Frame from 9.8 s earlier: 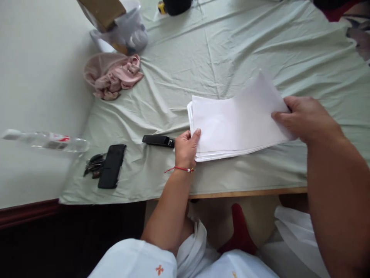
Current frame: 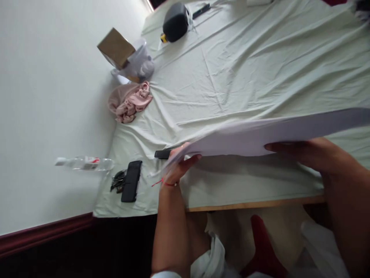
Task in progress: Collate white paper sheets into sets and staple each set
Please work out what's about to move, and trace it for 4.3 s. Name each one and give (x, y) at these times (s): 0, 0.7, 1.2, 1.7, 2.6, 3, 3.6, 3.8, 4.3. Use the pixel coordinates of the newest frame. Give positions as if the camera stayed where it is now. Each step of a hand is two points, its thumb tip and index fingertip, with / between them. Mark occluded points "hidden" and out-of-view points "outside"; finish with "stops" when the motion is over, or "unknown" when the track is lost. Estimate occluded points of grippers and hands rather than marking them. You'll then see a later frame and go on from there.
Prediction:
stack of white paper sheets: (249, 137) (233, 128) (240, 149) (243, 140) (240, 127) (242, 120) (239, 124) (239, 125) (238, 122)
left hand: (198, 156)/(194, 153) (194, 141)/(193, 139) (194, 158)/(188, 153) (193, 152)/(190, 149) (195, 144)/(198, 142) (200, 160)/(192, 136) (200, 164)/(196, 147) (197, 163)/(194, 145) (191, 155)/(192, 147)
right hand: (266, 145)/(268, 139) (268, 146)/(269, 149) (272, 152)/(275, 150) unknown

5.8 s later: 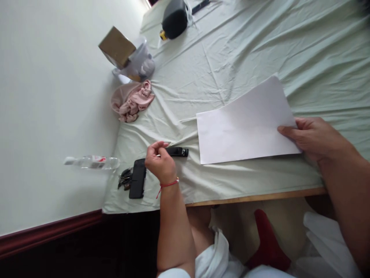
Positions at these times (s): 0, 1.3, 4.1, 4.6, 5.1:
stack of white paper sheets: hidden (247, 123) hidden hidden (246, 114)
black stapler: (175, 152) (187, 153) stops
left hand: (161, 149)/(165, 142) (180, 149)/(185, 137) (145, 174)/(122, 172) (198, 167)/(203, 180) (192, 132)/(208, 137)

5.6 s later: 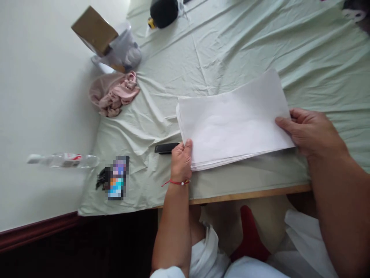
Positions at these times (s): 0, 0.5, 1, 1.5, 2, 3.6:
stack of white paper sheets: (232, 126) (248, 104) (250, 98) (249, 98) (249, 96) (240, 112)
left hand: (195, 137)/(194, 143) (196, 136)/(198, 142) (196, 136)/(194, 147) (195, 137)/(190, 139) (194, 137)/(182, 134) (188, 132)/(188, 143)
right hand: (273, 120)/(272, 116) (288, 106)/(290, 104) (289, 108)/(289, 105) (288, 107)/(290, 103) (286, 108)/(291, 103) (283, 106)/(286, 108)

